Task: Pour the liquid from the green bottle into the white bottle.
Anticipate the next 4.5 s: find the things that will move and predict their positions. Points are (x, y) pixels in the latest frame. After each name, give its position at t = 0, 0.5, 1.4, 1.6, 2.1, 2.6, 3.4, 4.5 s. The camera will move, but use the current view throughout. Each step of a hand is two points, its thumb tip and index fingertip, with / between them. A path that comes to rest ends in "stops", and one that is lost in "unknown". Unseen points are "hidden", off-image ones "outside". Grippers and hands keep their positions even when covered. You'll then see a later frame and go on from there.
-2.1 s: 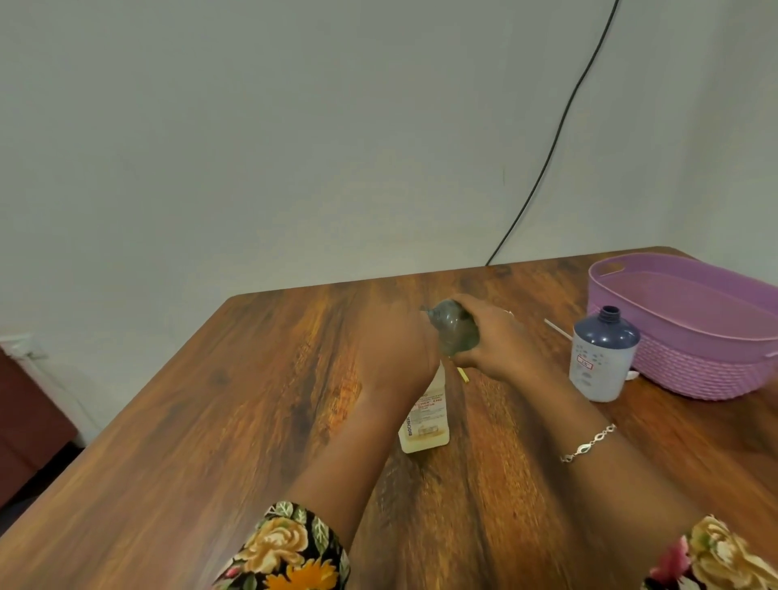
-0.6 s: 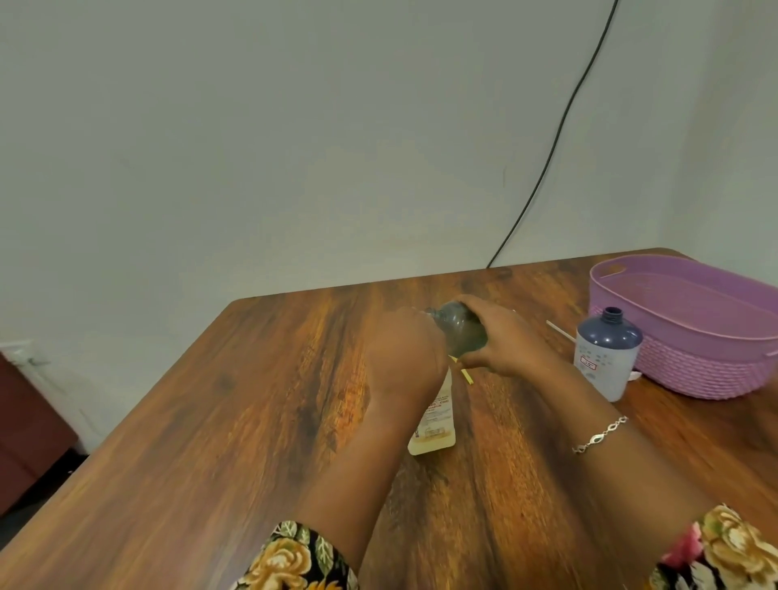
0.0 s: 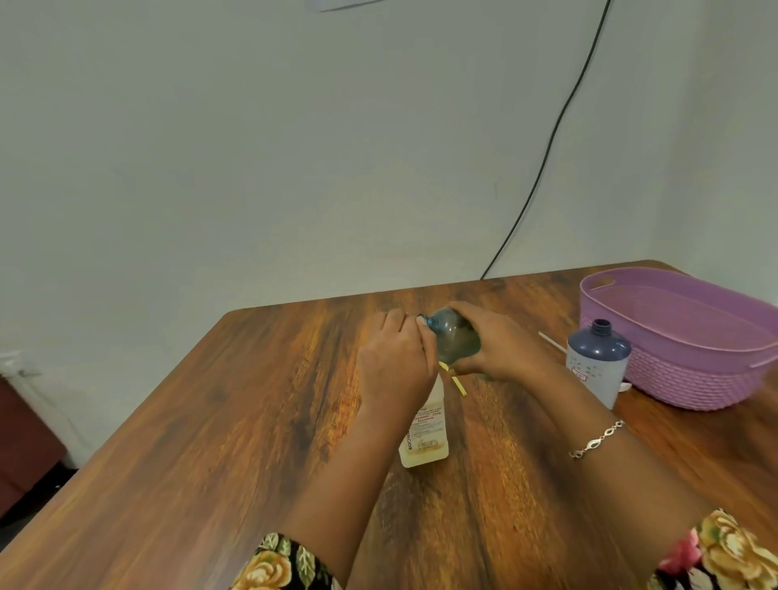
left hand: (415, 318)/(413, 335) (417, 317)/(413, 335) (419, 319)/(412, 335) (421, 333)/(412, 338) (421, 337)/(416, 337) (420, 327)/(415, 329) stops

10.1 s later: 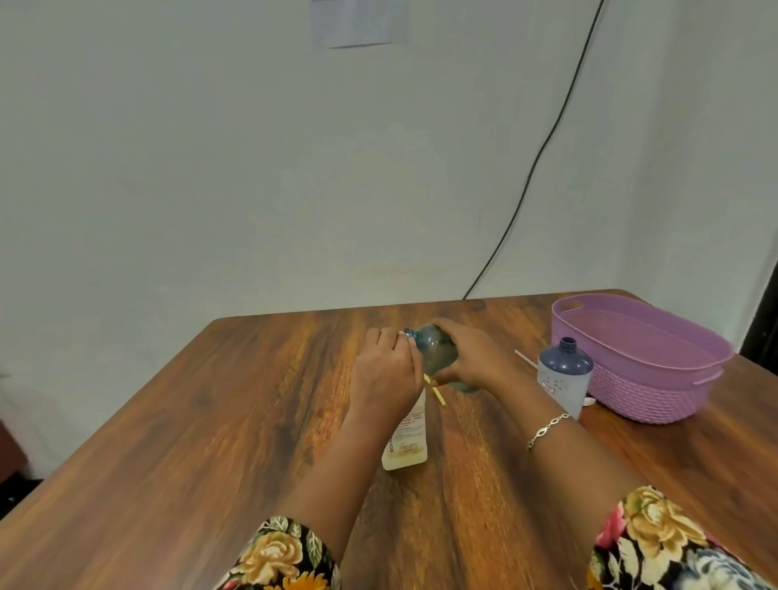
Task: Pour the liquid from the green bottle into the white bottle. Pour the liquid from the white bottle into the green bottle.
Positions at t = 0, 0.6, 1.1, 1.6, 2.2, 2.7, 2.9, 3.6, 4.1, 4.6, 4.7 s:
green translucent bottle: (441, 356) (442, 359) (443, 358) (441, 360) (446, 367) (460, 378) (445, 390) (334, 401) (323, 391) stops
left hand: (407, 341)/(402, 354) (407, 340)/(401, 357) (402, 337)/(400, 348) (406, 332)/(401, 354) (429, 353)/(401, 321) (468, 404)/(432, 348) (463, 409)/(430, 349) (364, 410)/(313, 364) (351, 399)/(300, 358) (358, 401)/(306, 361) (356, 401)/(307, 361)
right hand: (428, 382)/(426, 323) (425, 384)/(426, 326) (429, 382)/(424, 325) (426, 383)/(424, 326) (427, 382)/(435, 331) (443, 389)/(452, 335) (432, 408)/(435, 348) (390, 349)/(406, 326) (368, 331)/(399, 321) (383, 328)/(397, 319) (385, 328)/(390, 320)

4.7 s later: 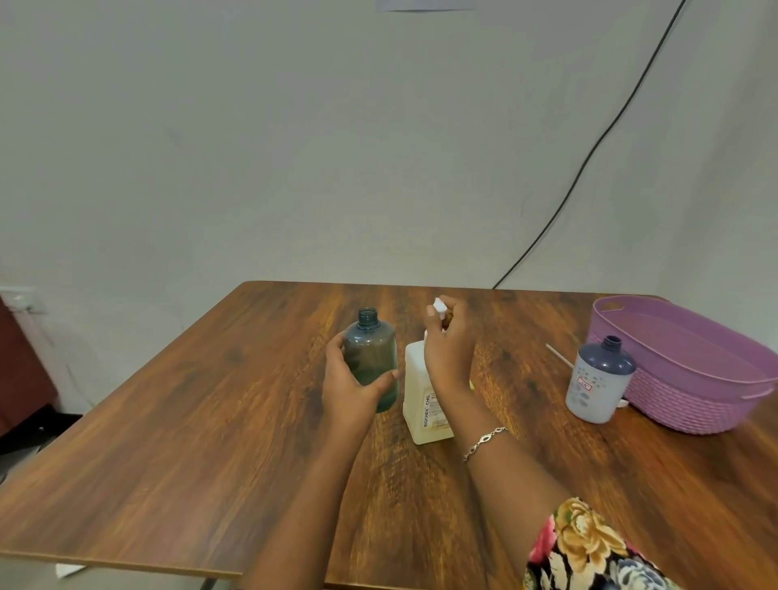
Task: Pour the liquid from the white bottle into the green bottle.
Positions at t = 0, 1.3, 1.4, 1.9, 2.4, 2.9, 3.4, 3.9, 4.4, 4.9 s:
green translucent bottle: (371, 361) (392, 378) (394, 376) (396, 369) (395, 369) (391, 372) (389, 375) (388, 376) (388, 376) (386, 368)
left hand: (399, 373)/(352, 328) (414, 388)/(385, 334) (415, 386)/(386, 332) (416, 380)/(386, 326) (416, 382)/(390, 326) (414, 386)/(386, 329) (411, 388)/(385, 333) (405, 388)/(382, 332) (407, 388)/(387, 331) (404, 382)/(388, 324)
right hand: (433, 304)/(438, 297) (445, 303)/(429, 299) (445, 303)/(428, 299) (448, 327)/(426, 315) stops

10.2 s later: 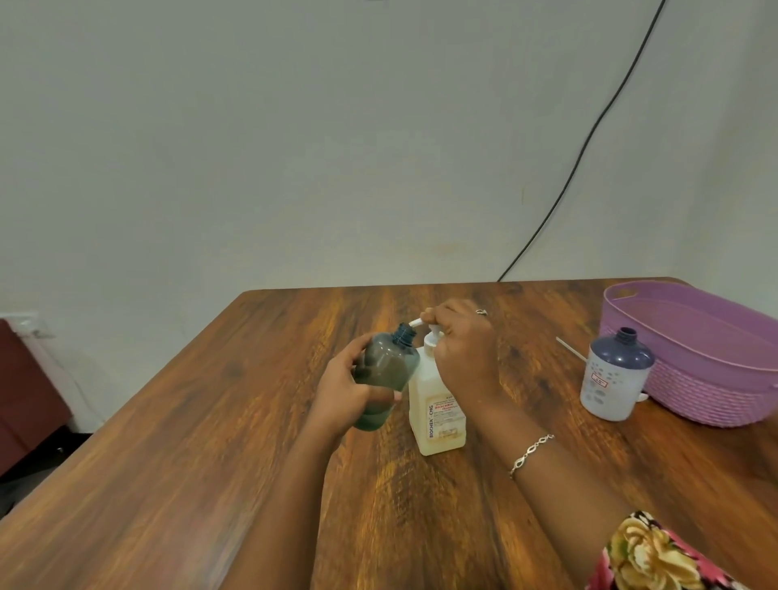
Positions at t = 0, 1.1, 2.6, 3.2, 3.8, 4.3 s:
right hand: (438, 324)/(423, 320) (438, 318)/(421, 313) (444, 327)/(423, 316) (447, 339)/(424, 326) (442, 339)/(423, 329) (442, 332)/(425, 328)

